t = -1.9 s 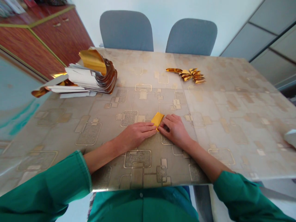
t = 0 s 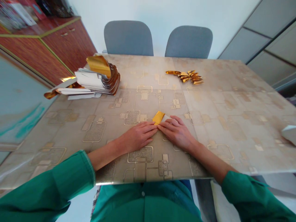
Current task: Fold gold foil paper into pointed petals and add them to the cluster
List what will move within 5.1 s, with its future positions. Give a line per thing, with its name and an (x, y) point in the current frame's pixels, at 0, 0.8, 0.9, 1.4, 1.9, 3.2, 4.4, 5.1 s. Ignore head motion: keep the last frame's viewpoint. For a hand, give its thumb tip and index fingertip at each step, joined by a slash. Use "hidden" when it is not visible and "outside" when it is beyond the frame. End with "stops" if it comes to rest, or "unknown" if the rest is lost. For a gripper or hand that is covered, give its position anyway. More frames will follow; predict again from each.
left hand: (153, 138)/(158, 130) (155, 139)/(158, 131) (155, 138)/(159, 130) (153, 133)/(156, 130) (152, 129)/(155, 124) (154, 129)/(154, 127) stops
right hand: (164, 132)/(157, 128) (165, 130)/(159, 128) (164, 131)/(159, 128) (158, 129)/(155, 122) (163, 127)/(156, 124) (159, 134)/(157, 129) (160, 129)/(163, 131) (160, 129)/(162, 129)

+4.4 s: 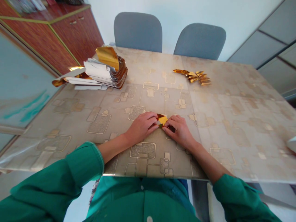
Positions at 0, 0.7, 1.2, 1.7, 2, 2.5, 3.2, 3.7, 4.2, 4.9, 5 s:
left hand: (158, 126)/(156, 127) (157, 126)/(156, 125) (160, 127)/(161, 127) (159, 127)/(160, 126) (159, 126)/(159, 126) (160, 130)/(158, 128) (161, 128)/(159, 126) (158, 125)/(159, 124) (155, 132)/(158, 130) (153, 135)/(159, 131) (153, 135)/(159, 131)
right hand: (163, 127)/(166, 129) (163, 128)/(165, 127) (164, 129)/(164, 129) (167, 133)/(163, 130) (167, 133)/(162, 131) (165, 131)/(160, 129) (165, 126)/(163, 127) (163, 132)/(161, 126) (164, 131)/(162, 131) (162, 127)/(164, 128) (162, 127)/(164, 128)

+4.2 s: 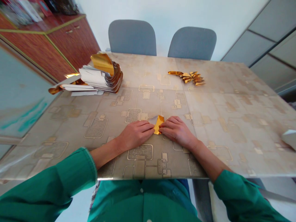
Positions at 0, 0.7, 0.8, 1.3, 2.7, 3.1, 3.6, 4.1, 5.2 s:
left hand: (152, 133)/(155, 131) (150, 136)/(156, 132) (150, 136)/(156, 132) (151, 140)/(158, 130) (155, 137)/(159, 130) (155, 136)/(159, 131) (153, 136)/(159, 130) (153, 140)/(159, 131) (152, 144)/(159, 132)
right hand: (161, 132)/(159, 132) (159, 128)/(160, 129) (159, 128)/(161, 129) (160, 127)/(162, 128) (162, 123)/(165, 121) (161, 124)/(162, 126) (159, 125)/(159, 125) (162, 128)/(159, 124) (160, 129)/(159, 126)

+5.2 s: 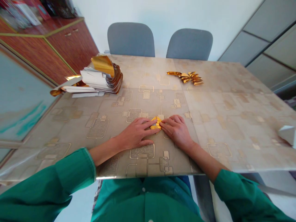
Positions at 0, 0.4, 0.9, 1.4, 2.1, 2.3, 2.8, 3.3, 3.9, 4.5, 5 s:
left hand: (153, 143)/(160, 131) (154, 139)/(158, 132) (150, 132)/(152, 132) (149, 129)/(149, 130) (149, 125)/(148, 125) (148, 124)/(146, 124) (148, 125)/(146, 125) (150, 126)/(155, 123) (150, 125)/(157, 124) (149, 125)/(154, 123) (147, 127)/(153, 125)
right hand: (161, 128)/(160, 125) (160, 129)/(160, 128) (161, 136)/(156, 132) (161, 130)/(156, 127) (158, 123)/(156, 123) (158, 122)/(157, 123) (158, 122)/(159, 123) (158, 123)/(158, 123) (158, 124)/(158, 123) (158, 127)/(157, 126) (159, 131)/(156, 126)

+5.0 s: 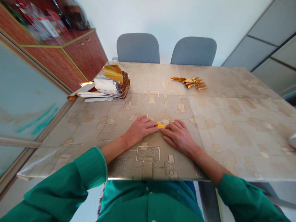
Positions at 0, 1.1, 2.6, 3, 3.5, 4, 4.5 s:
left hand: (152, 130)/(158, 129) (155, 128)/(159, 126) (157, 130)/(160, 127) (157, 134)/(159, 133) (155, 136)/(159, 133) (158, 135)/(159, 134) (155, 134)/(157, 132)
right hand: (163, 135)/(161, 130) (162, 131)/(160, 124) (168, 130)/(166, 127) (166, 135)/(162, 132) (169, 135)/(165, 133) (166, 135)/(163, 129) (168, 133)/(166, 127)

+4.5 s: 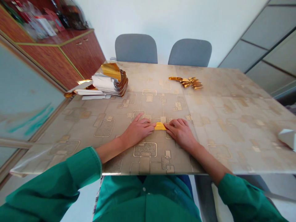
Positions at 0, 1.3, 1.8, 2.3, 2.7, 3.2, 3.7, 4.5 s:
gold foil paper piece: (160, 126) (157, 116) (161, 114) (162, 114) (161, 117) (161, 118) (161, 118) (157, 120)
left hand: (153, 131)/(155, 129) (154, 120)/(158, 114) (159, 117)/(161, 109) (160, 116)/(159, 115) (161, 116)/(160, 117) (161, 116)/(160, 117) (159, 119)/(161, 117) (157, 115)/(154, 115)
right hand: (165, 130)/(163, 125) (157, 120)/(159, 114) (163, 115)/(161, 112) (163, 117)/(159, 113) (163, 116)/(160, 116) (162, 116)/(158, 116) (162, 117)/(160, 118) (162, 124)/(156, 125)

